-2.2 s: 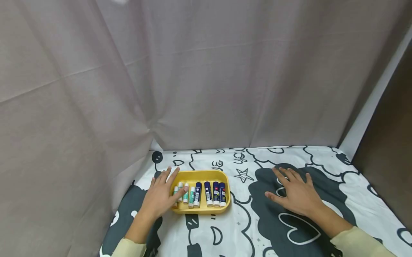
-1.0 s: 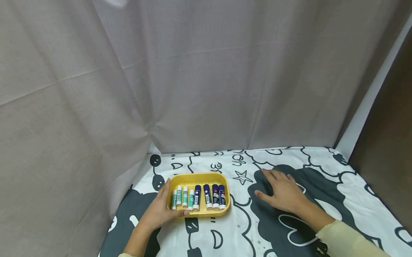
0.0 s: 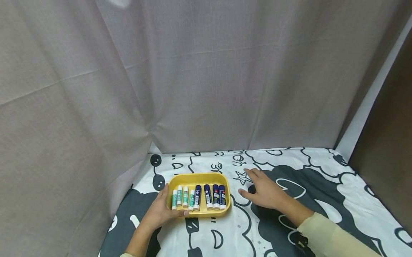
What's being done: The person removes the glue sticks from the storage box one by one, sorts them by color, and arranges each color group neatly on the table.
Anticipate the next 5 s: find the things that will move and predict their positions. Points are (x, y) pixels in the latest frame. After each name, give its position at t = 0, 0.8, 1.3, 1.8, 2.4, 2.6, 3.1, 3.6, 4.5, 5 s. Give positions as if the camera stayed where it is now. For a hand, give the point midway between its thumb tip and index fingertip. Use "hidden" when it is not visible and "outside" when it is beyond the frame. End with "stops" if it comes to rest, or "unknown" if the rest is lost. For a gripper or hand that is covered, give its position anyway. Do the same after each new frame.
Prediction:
right hand: (247, 179) (236, 176) (227, 177) (216, 184) (204, 191) (202, 189) (201, 186) (204, 185) (201, 191) (199, 194)

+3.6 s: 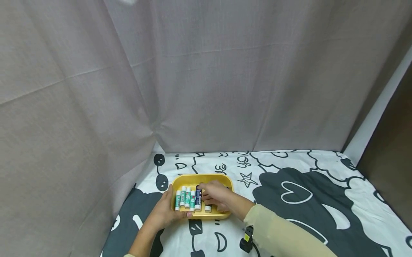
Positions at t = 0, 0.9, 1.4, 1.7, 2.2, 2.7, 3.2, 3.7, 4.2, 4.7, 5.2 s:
blue glue stick: (198, 199) (197, 200) (197, 204) (198, 202) (200, 197) (201, 191) (208, 187) (215, 187) (219, 186) (229, 187) (237, 188)
right hand: (208, 186) (205, 193) (202, 195) (203, 195) (206, 192) (207, 186) (215, 182) (221, 182) (225, 181) (235, 182) (243, 184)

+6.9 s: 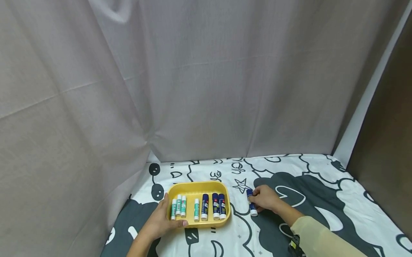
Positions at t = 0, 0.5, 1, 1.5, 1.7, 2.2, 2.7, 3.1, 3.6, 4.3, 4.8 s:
blue glue stick: (252, 203) (251, 203) (251, 205) (244, 200) stops
right hand: (257, 197) (258, 197) (258, 191) (248, 186) (243, 186) (230, 187) (219, 190) (214, 194) (213, 199) (210, 200) (207, 201)

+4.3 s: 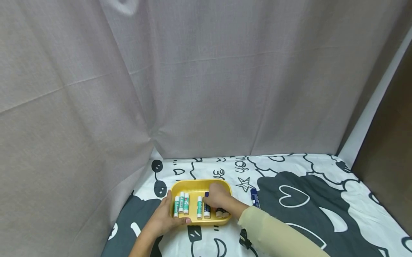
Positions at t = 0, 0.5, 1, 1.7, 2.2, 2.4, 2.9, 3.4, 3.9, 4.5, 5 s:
blue glue stick: (207, 206) (205, 208) (205, 209) (206, 202) (208, 199) (211, 198) (218, 197) (229, 197) (238, 198) (249, 197) (257, 197)
right hand: (213, 199) (210, 199) (210, 199) (211, 195) (214, 189) (217, 188) (224, 186) (234, 187) (242, 190) (252, 188) (261, 191)

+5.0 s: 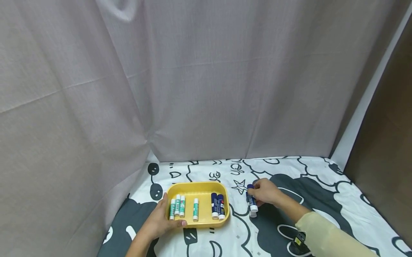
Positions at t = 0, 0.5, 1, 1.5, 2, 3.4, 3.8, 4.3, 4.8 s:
blue glue stick: (252, 198) (257, 201) (260, 204) (261, 204) (261, 204) (255, 201) stops
right hand: (256, 192) (262, 193) (265, 198) (266, 197) (267, 195) (244, 186) (236, 187) (227, 189) (221, 193)

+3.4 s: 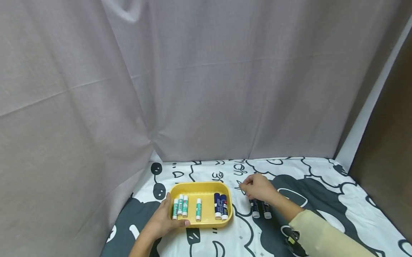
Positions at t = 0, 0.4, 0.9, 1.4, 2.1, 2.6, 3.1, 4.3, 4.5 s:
blue glue stick: (218, 206) (218, 206) (218, 206) (218, 206) (214, 207) (209, 206) (207, 206) (210, 201) (211, 201)
right hand: (247, 186) (239, 187) (230, 189) (224, 193) (219, 195) (215, 200) (212, 201) (215, 193) (217, 192)

